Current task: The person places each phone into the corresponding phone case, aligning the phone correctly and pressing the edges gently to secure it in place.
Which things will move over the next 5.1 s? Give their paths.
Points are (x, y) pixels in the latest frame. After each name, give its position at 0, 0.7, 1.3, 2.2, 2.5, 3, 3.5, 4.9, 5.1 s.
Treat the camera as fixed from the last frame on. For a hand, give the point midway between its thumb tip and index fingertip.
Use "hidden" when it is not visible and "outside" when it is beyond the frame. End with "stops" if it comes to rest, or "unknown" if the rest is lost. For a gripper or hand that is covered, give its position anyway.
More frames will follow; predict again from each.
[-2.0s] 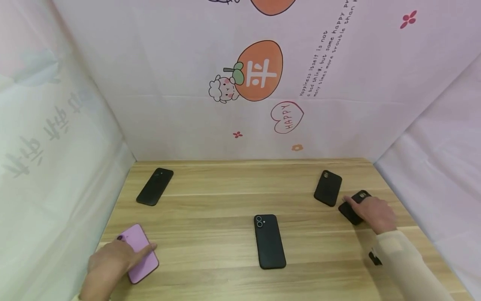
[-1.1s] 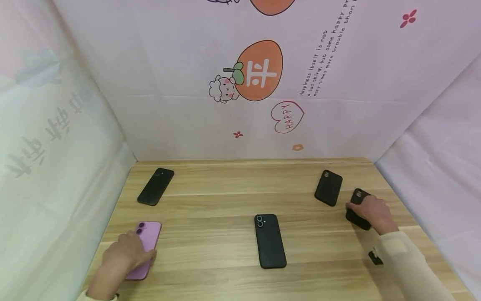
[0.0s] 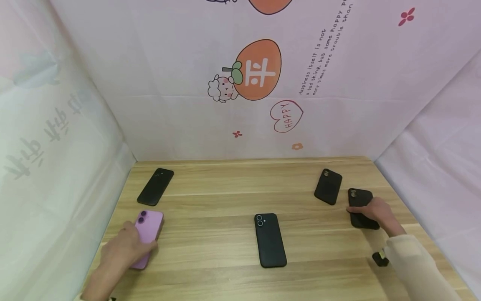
pink smartphone: (146, 239) (155, 226) (161, 219) (171, 219) (175, 219) (182, 217) (198, 216) (229, 216) (232, 218)
black phone case: (363, 209) (363, 210) (363, 210) (363, 208) (361, 206) (348, 195) (324, 189) (267, 192) (262, 193)
left hand: (148, 240) (161, 221) (173, 215) (181, 207) (186, 207) (194, 209) (209, 208) (239, 208) (243, 210)
right hand: (366, 209) (366, 209) (366, 208) (368, 206) (363, 207) (349, 194) (326, 187) (271, 188) (265, 189)

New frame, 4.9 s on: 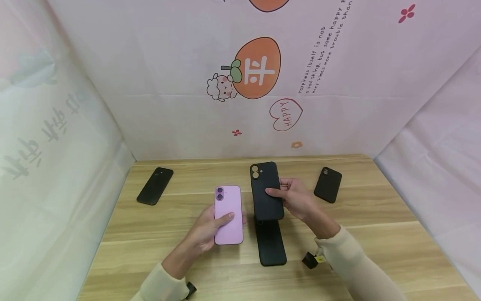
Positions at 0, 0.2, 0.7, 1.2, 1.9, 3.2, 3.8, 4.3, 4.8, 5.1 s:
pink smartphone: (228, 215) (231, 217) (234, 217) (236, 218) stops
black phone case: (267, 191) (261, 192) (250, 192) (241, 197) (237, 201) (238, 206) (239, 209) (236, 215) stops
left hand: (239, 207) (242, 209) (247, 209) (248, 207) (246, 205) (249, 208) (249, 209) (246, 207) (247, 209) (249, 211)
right hand: (271, 187) (265, 188) (254, 189) (246, 196) (243, 200) (247, 182) (247, 186) (244, 192) (244, 192) (238, 189)

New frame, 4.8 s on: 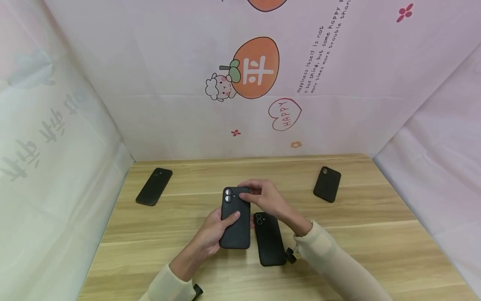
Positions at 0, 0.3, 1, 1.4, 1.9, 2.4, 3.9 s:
pink smartphone: (236, 217) (237, 219) (238, 221) (239, 221) (234, 218) (235, 218) (240, 228)
black phone case: (235, 217) (237, 219) (238, 221) (239, 221) (234, 218) (235, 218) (240, 228)
left hand: (246, 209) (249, 211) (249, 213) (250, 213) (245, 210) (246, 210) (253, 221)

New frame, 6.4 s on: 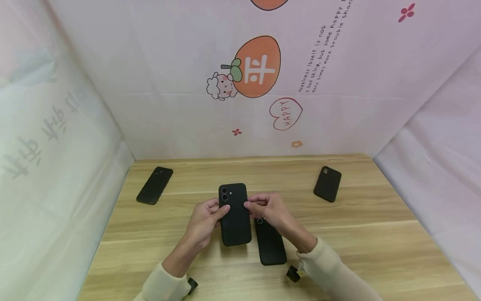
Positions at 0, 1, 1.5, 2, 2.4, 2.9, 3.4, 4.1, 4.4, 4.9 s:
pink smartphone: (235, 214) (234, 213) (238, 222) (246, 235) (241, 224) (239, 215) (234, 210) stops
black phone case: (235, 214) (234, 213) (238, 222) (246, 235) (241, 224) (239, 215) (234, 210) stops
left hand: (234, 204) (233, 202) (236, 207) (244, 218) (238, 211) (231, 204) (225, 201) stops
right hand: (250, 205) (249, 214) (253, 220) (258, 229) (253, 214) (257, 204) (262, 199) stops

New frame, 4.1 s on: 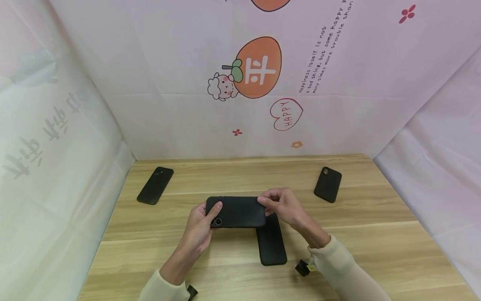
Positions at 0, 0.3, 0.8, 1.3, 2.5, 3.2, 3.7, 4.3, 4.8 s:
pink smartphone: (236, 212) (235, 211) (234, 209) (229, 204) (230, 205) (228, 204) (229, 205) (233, 211) (235, 224)
black phone case: (236, 212) (235, 211) (234, 209) (229, 204) (230, 205) (228, 204) (229, 205) (233, 211) (235, 224)
left hand: (226, 202) (227, 202) (224, 200) (220, 195) (220, 195) (220, 196) (220, 194) (225, 199) (234, 210)
right hand: (263, 200) (263, 201) (261, 203) (256, 213) (257, 218) (254, 216) (254, 217) (262, 217) (248, 223)

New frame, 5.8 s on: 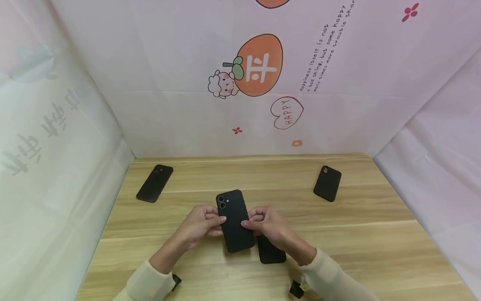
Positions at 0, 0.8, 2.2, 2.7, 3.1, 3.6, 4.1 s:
pink smartphone: (235, 221) (232, 239) stops
black phone case: (235, 221) (232, 239) stops
left hand: (231, 219) (228, 236) (222, 225) (179, 192) (154, 185) (152, 190) (158, 188)
right hand: (248, 224) (245, 243) (250, 223) (300, 184) (329, 183) stops

